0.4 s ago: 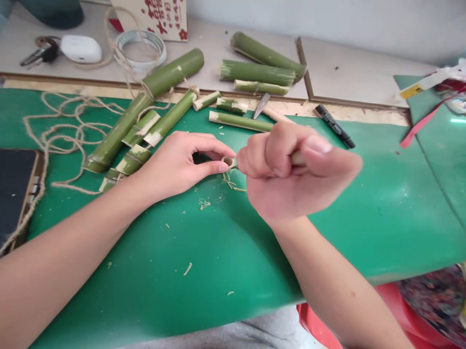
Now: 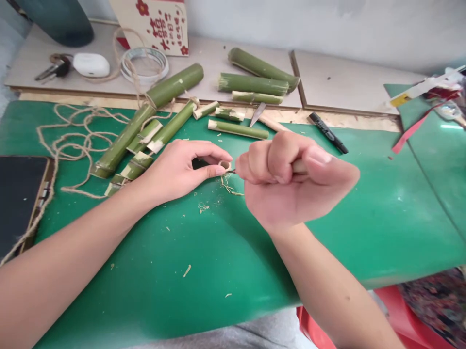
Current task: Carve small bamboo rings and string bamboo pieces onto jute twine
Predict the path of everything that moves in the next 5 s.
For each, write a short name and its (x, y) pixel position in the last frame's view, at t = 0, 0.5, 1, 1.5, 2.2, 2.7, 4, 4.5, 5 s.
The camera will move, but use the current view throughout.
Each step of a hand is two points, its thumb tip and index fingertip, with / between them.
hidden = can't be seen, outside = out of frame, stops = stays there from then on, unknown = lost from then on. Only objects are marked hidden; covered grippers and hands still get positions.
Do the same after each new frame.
wooden-handled carving knife: (280, 168) (291, 162) (279, 164) (269, 161) (272, 154) (298, 161) (274, 155) (280, 155) (292, 156)
right hand: (281, 116)/(291, 184) (308, 104)/(306, 175) (291, 130)/(292, 177) (305, 109)/(290, 177) (308, 118)/(294, 174) (363, 97)/(311, 177) (318, 110)/(290, 173) (313, 116)/(291, 173) (346, 108)/(304, 173)

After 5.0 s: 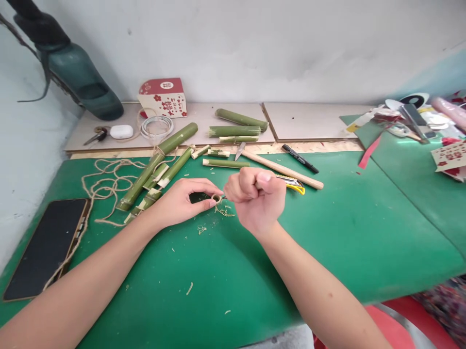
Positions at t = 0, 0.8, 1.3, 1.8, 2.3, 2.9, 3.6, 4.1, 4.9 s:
wooden-handled carving knife: (246, 187) (241, 187) (236, 186) (238, 184) (236, 183) (229, 188) (235, 190) (230, 188) (231, 188)
right hand: (258, 165)/(260, 196) (249, 165)/(258, 201) (243, 165)/(252, 197) (253, 155)/(256, 193) (245, 157)/(252, 191) (237, 168)/(247, 199) (233, 172)/(247, 201) (231, 171)/(244, 199) (231, 172)/(242, 200)

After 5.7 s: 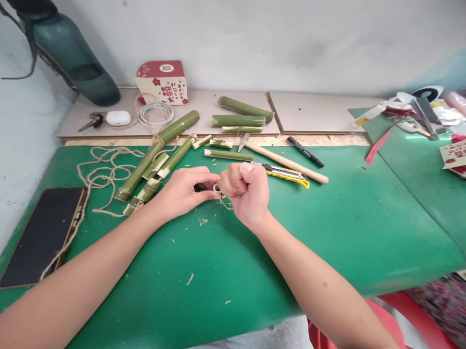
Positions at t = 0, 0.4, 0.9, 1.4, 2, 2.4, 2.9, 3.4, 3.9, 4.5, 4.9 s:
small green bamboo ring: (217, 188) (216, 187) (216, 188) (216, 188) (215, 188) (214, 188) (218, 188) (213, 175) (208, 166) stops
wooden-handled carving knife: (235, 178) (246, 177) (238, 176) (246, 175) (243, 176) (238, 177) (257, 173) (253, 171) (237, 170) stops
left hand: (219, 193)/(221, 190) (219, 193)/(222, 188) (220, 194)/(222, 187) (220, 193)/(221, 187) (219, 194)/(218, 190) (219, 194)/(218, 191) (219, 188)/(222, 180) (217, 178)/(214, 170) (214, 175)/(201, 165) (211, 176)/(206, 164) (210, 174)/(206, 162)
right hand: (239, 156)/(247, 190) (242, 157)/(248, 190) (244, 156)/(251, 186) (245, 156)/(250, 185) (243, 158)/(249, 187) (239, 159)/(246, 189) (274, 137)/(269, 173) (265, 132)/(268, 163) (217, 168)/(218, 171) stops

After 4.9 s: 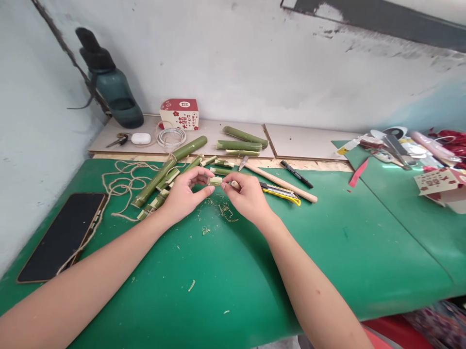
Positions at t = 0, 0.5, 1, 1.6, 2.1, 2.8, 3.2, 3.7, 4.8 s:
small green bamboo ring: (216, 181) (212, 181) (212, 186) (214, 191) (215, 187) stops
wooden-handled carving knife: (237, 186) (259, 181) (252, 169) (239, 175) (242, 174) (238, 176) (240, 177) (236, 178) (231, 178)
left hand: (216, 187)/(213, 177) (212, 187)/(217, 175) (217, 192)/(213, 182) (219, 199)/(215, 188) (212, 188)/(216, 186) (219, 190)/(217, 189) stops
right hand: (224, 184)/(222, 188) (264, 161)/(253, 162) (242, 162)/(247, 161) (232, 172)/(235, 174) (235, 171)/(238, 174) (230, 176)/(231, 175) (231, 175)/(232, 177) (227, 178)/(228, 181) (225, 180)/(227, 185)

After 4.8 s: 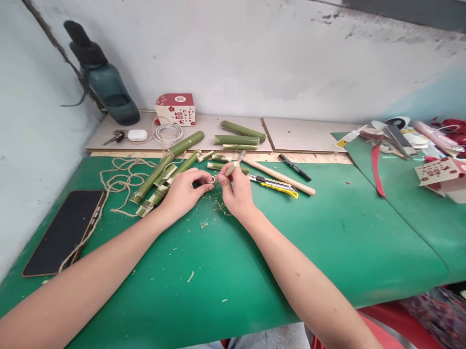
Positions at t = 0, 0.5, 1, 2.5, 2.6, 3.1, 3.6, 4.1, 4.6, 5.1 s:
right hand: (221, 175)/(223, 179) (221, 174)/(223, 179) (222, 173)/(224, 177) (219, 174)/(221, 181) (219, 174)/(221, 181) (219, 174)/(222, 181) (220, 174)/(222, 179) (218, 175)/(221, 181) (222, 172)/(222, 176) (227, 168)/(232, 171)

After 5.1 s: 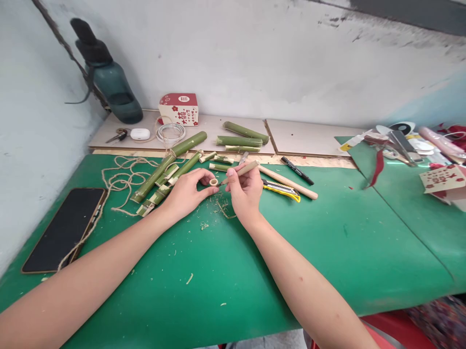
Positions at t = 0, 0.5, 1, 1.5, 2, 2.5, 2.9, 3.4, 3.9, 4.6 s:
right hand: (230, 169)/(235, 172) (232, 169)/(236, 171) (232, 168)/(234, 170) (233, 169)/(233, 171) (239, 170)/(239, 172) (233, 167)/(238, 169) (234, 167)/(238, 168) (232, 169)/(232, 167) (228, 173)/(228, 174) (222, 175)/(223, 178)

